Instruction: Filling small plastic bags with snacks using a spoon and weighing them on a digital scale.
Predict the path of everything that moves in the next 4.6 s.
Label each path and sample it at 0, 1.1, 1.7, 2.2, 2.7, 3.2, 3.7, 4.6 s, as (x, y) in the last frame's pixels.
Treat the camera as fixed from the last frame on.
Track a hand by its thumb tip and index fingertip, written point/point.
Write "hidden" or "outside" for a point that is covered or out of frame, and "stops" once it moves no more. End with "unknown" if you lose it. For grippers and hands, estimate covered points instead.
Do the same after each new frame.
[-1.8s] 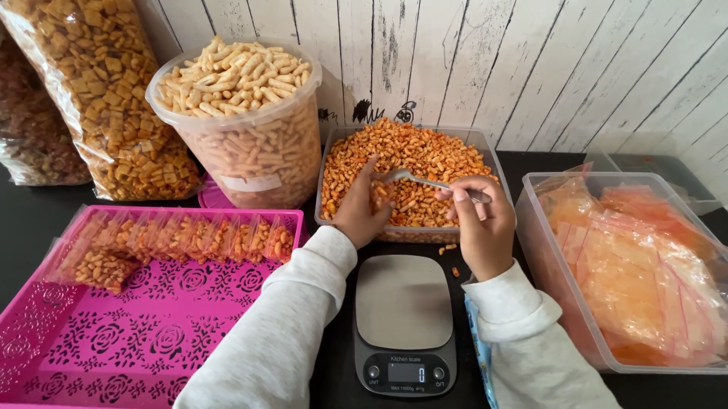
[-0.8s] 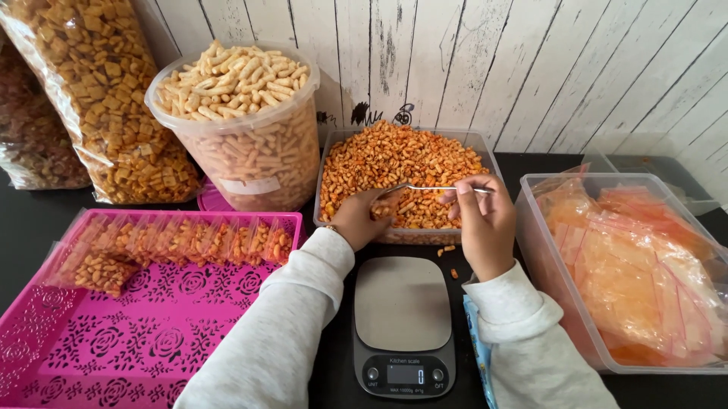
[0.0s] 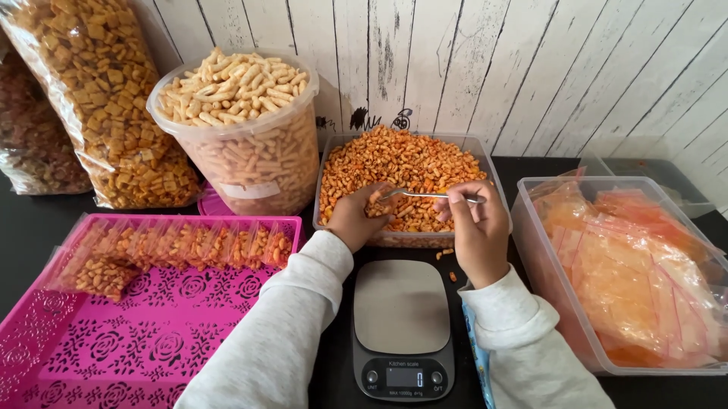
metal spoon: (430, 195) (430, 195) (428, 206) (424, 215) (419, 214) (436, 192) (419, 188) (425, 191)
small clear zip bag: (379, 206) (377, 201) (354, 190) (351, 191) (354, 188) (372, 194) (377, 196) (371, 202)
left hand: (392, 215)/(386, 183) (387, 205)/(391, 189) (362, 202)/(351, 170) (358, 199)/(343, 168) (365, 184)/(337, 160) (382, 202)/(352, 161) (388, 207)/(354, 166) (382, 214)/(365, 174)
right hand: (455, 193)/(452, 195) (456, 194)/(451, 193) (452, 196)/(442, 199) (448, 201)/(436, 209) (443, 207)/(433, 208) (469, 192)/(459, 192) (447, 197)/(439, 194) (449, 194)/(442, 195)

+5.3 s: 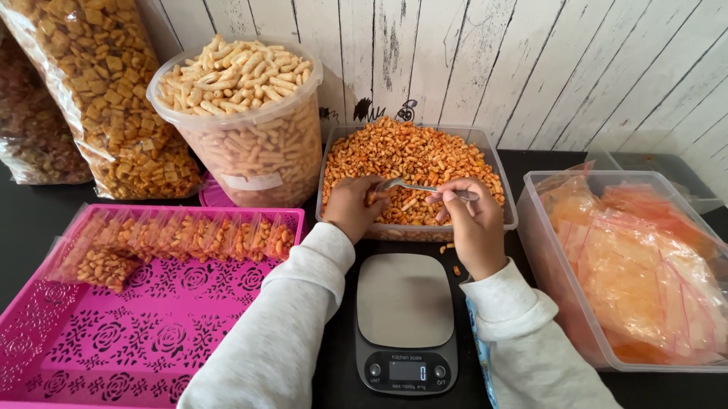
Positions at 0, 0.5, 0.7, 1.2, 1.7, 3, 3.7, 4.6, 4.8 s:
metal spoon: (425, 189) (423, 190) (428, 192) (449, 179) (428, 191) (442, 211) (452, 215) stops
small clear zip bag: (375, 199) (373, 200) (374, 200) (367, 186) (377, 201) (402, 205) (402, 219) (408, 233) (413, 232)
left hand: (383, 203)/(381, 180) (378, 202)/(377, 188) (376, 202)/(376, 190) (382, 185)/(375, 172) (392, 207)/(387, 188) (405, 188)/(408, 179) (415, 207)/(417, 191) (403, 207)/(403, 213) (407, 208)/(409, 213)
right hand: (447, 192)/(439, 192) (443, 195)/(434, 196) (448, 194)/(440, 195) (468, 186)/(460, 184) (449, 191)/(442, 190) (449, 208)/(458, 193) (410, 210)/(412, 209) stops

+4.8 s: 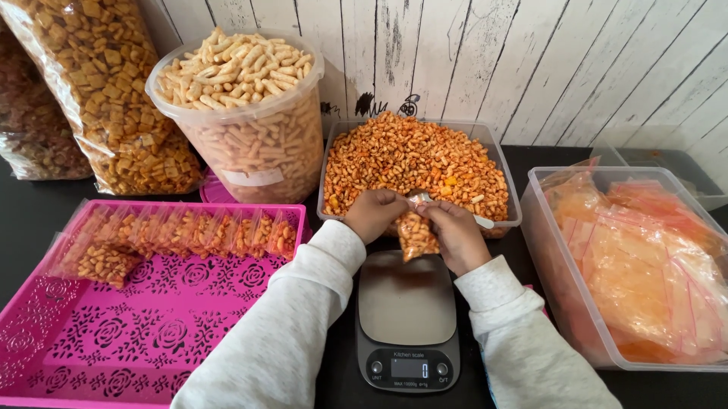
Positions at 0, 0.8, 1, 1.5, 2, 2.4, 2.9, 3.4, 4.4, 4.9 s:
small clear zip bag: (415, 229) (421, 220) (418, 213) (418, 216) (418, 217) (419, 220) (418, 223) (424, 214) (410, 278) (409, 290)
left hand: (410, 205)/(412, 209) (407, 203)/(407, 202) (408, 192)/(407, 192) (418, 197)/(414, 192) (413, 199)/(410, 196) (418, 208)/(416, 201) (416, 209)/(413, 202) (421, 200)/(416, 195) (392, 247)/(383, 247) (376, 254)/(376, 253)
right hand: (417, 209)/(417, 207) (430, 197)/(428, 198) (428, 194)/(428, 194) (428, 199)/(429, 195) (429, 203)/(430, 200) (433, 206)/(430, 203) (431, 213)/(431, 210) (444, 203)/(444, 198) (426, 259)/(425, 254) (431, 261)/(431, 247)

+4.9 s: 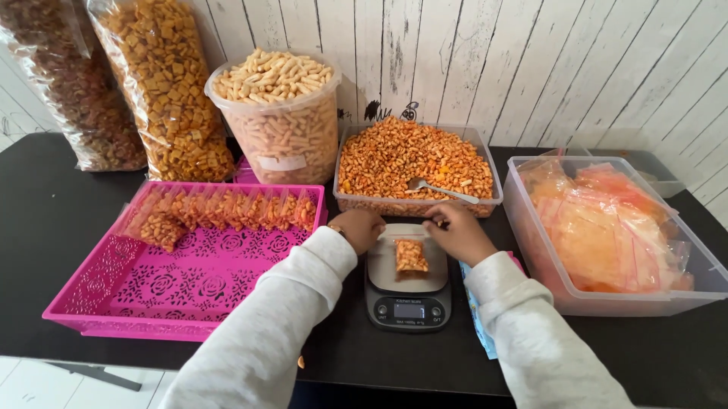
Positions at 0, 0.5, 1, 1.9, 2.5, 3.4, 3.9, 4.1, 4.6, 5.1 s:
small clear zip bag: (411, 253) (411, 253) (409, 254) (283, 212) (176, 231) (186, 230) (182, 234) stops
left hand: (382, 226)/(382, 228) (370, 224)/(371, 221) (398, 228)/(398, 221) (279, 195)/(278, 190) (170, 227)/(168, 226) (166, 219)/(159, 221) (208, 140)/(208, 153) (315, 137)/(312, 162) (541, 221)/(535, 218) (586, 250)/(589, 231)
right hand: (428, 226)/(428, 216) (463, 212)/(463, 209) (446, 219)/(444, 216) (291, 193)/(291, 188) (178, 234)/(181, 231) (199, 265)/(189, 242) (352, 199)/(351, 189) (482, 193)/(476, 188) (619, 248)/(615, 236) (596, 263)/(600, 245)

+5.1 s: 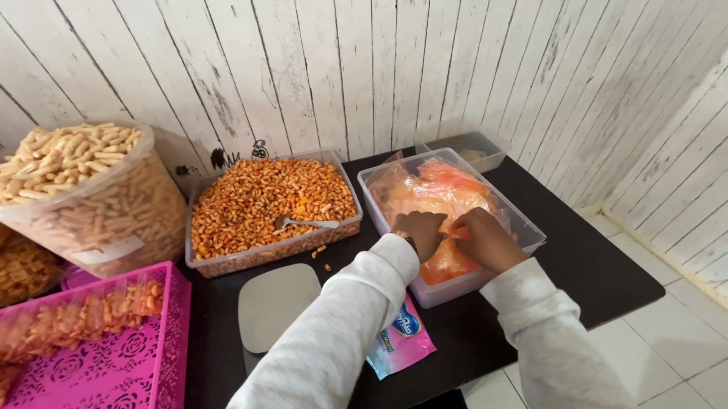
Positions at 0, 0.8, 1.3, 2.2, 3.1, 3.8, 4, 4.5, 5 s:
small clear zip bag: hidden hidden (448, 239) (293, 203) (262, 225) (257, 217) (266, 230) (266, 235) (247, 228)
left hand: (446, 235)/(444, 217) (428, 226)/(438, 208) (444, 240)/(439, 238) (292, 206)/(289, 203) (259, 232)/(251, 230) (233, 219)/(234, 200) (275, 246)/(246, 196) (269, 253)/(264, 215) (256, 239)/(243, 210)
right hand: (455, 244)/(454, 227) (460, 236)/(456, 222) (457, 224)/(455, 219) (292, 203)/(290, 189) (271, 220)/(261, 220) (273, 226)/(269, 201) (276, 236)/(268, 211) (271, 241)/(264, 228) (328, 237)/(324, 217)

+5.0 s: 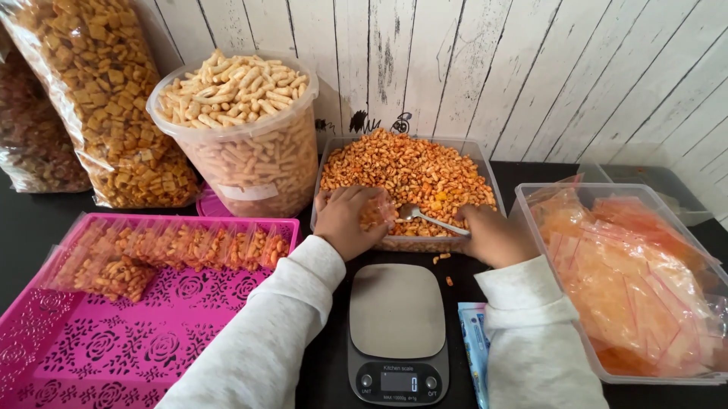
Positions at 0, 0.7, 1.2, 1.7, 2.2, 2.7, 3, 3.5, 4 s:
metal spoon: (437, 223) (428, 202) (433, 195) (425, 202) (430, 200) (425, 211) (425, 203) (416, 197) (403, 198)
small clear zip bag: (379, 212) (376, 209) (375, 206) (374, 207) (369, 201) stops
left hand: (385, 227)/(380, 191) (383, 221)/(376, 190) (385, 219)/(373, 184) (384, 217)/(371, 183) (378, 213)/(364, 180) (378, 214)/(362, 183) (377, 214)/(360, 187) (381, 211)/(359, 188) (382, 207)/(360, 187)
right hand: (455, 248)/(457, 223) (441, 198)/(438, 193) (461, 192)/(448, 191) (453, 196)/(436, 202) (464, 193)/(450, 198) (452, 201)/(435, 206) (463, 199)/(447, 200) (447, 198)/(434, 196) (429, 206)/(420, 199)

